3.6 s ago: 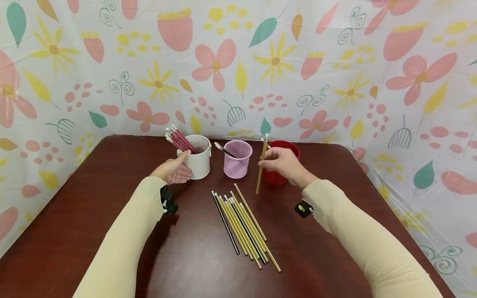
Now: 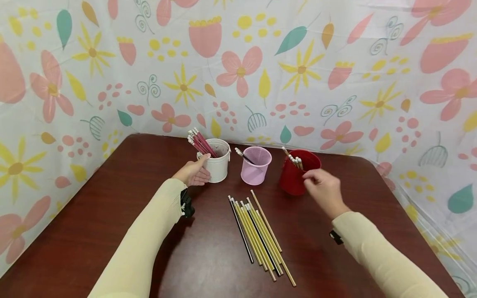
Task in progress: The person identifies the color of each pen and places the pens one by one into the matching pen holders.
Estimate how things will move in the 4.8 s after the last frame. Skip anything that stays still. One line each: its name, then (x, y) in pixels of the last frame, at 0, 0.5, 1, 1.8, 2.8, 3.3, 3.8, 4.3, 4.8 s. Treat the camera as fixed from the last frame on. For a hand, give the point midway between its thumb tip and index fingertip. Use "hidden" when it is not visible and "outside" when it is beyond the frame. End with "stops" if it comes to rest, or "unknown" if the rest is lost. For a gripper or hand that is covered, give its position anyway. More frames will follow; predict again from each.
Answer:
tan wooden pencil: (266, 221) (266, 221) (269, 221) (290, 194) (315, 137) (326, 123) (306, 148) (302, 160) (302, 163)
right hand: (313, 177) (275, 214) (272, 213) (288, 184) (319, 130) (333, 115) (314, 142) (310, 161) (312, 165)

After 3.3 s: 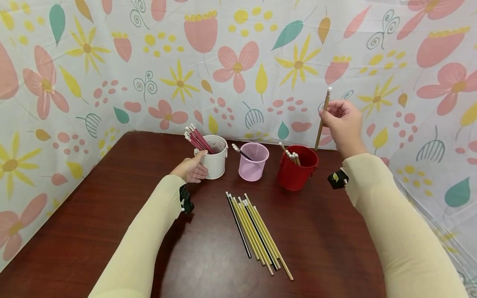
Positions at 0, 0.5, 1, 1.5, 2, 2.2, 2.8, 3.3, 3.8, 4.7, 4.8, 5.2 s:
tan wooden pencil: (323, 118) (303, 144) (299, 156) (300, 159) (301, 162) (301, 162) (302, 162) (302, 162) (302, 162) (302, 162) (302, 162) hidden
tan wooden pencil: (273, 243) (273, 243) (273, 243) (273, 243) (273, 243) (273, 243) (273, 243) (273, 243) (275, 241) (264, 185) (266, 184) (272, 167)
right hand: (330, 110) (311, 138) (307, 157) (309, 161) (306, 162) (304, 161) (272, 191) (273, 221) (270, 224) (263, 183) (263, 179) (271, 157)

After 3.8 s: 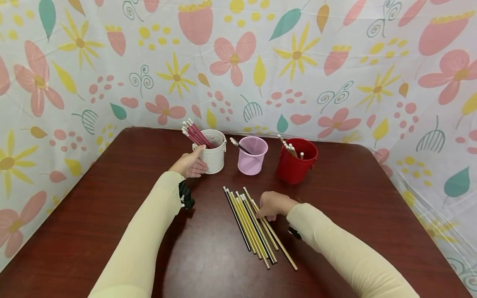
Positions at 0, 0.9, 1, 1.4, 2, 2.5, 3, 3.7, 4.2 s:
tan wooden pencil: (274, 234) (263, 179) (264, 178) (271, 161) (304, 115) (314, 132) (309, 145) (304, 153) (303, 155)
right hand: (270, 218) (262, 177) (262, 173) (270, 151) (309, 105) (323, 113) (315, 141) (312, 151) (321, 157)

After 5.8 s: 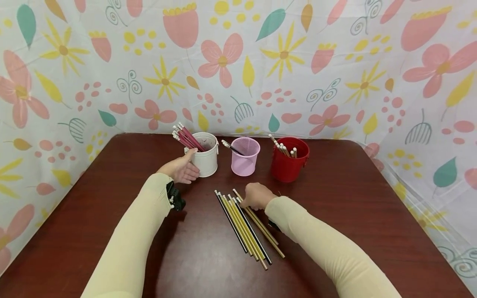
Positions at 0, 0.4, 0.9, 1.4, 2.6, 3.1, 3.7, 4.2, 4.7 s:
tan wooden pencil: (256, 217) (258, 216) (270, 182) (274, 149) (315, 104) (297, 140) (294, 149) (292, 150) hidden
right hand: (254, 207) (256, 206) (271, 177) (280, 140) (322, 92) (303, 137) (300, 149) (301, 150) (312, 177)

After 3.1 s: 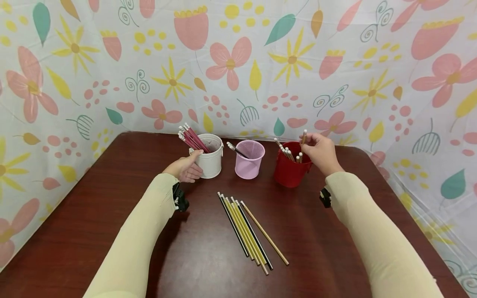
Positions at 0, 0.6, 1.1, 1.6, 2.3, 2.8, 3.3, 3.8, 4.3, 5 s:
tan wooden pencil: (303, 145) (299, 154) (297, 155) hidden hidden hidden hidden hidden hidden hidden
tan wooden pencil: (265, 233) (265, 233) (265, 233) (265, 233) (265, 233) (266, 231) (264, 190) (263, 157) (290, 115) (340, 131)
right hand: (309, 142) (305, 154) (306, 156) (317, 183) (272, 222) (269, 221) (264, 187) (268, 152) (296, 113) (346, 128)

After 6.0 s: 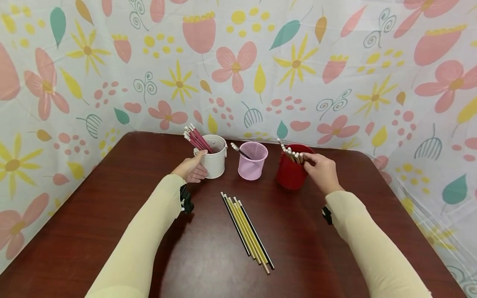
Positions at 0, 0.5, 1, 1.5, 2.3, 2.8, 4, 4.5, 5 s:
black pencil: (256, 234) (256, 234) (256, 234) (257, 235) (261, 217) (266, 191) (261, 117) (253, 132) (248, 145)
right hand: (313, 158) (310, 168) (266, 211) (257, 219) (257, 204) (266, 177) (271, 111) (259, 127) (256, 147)

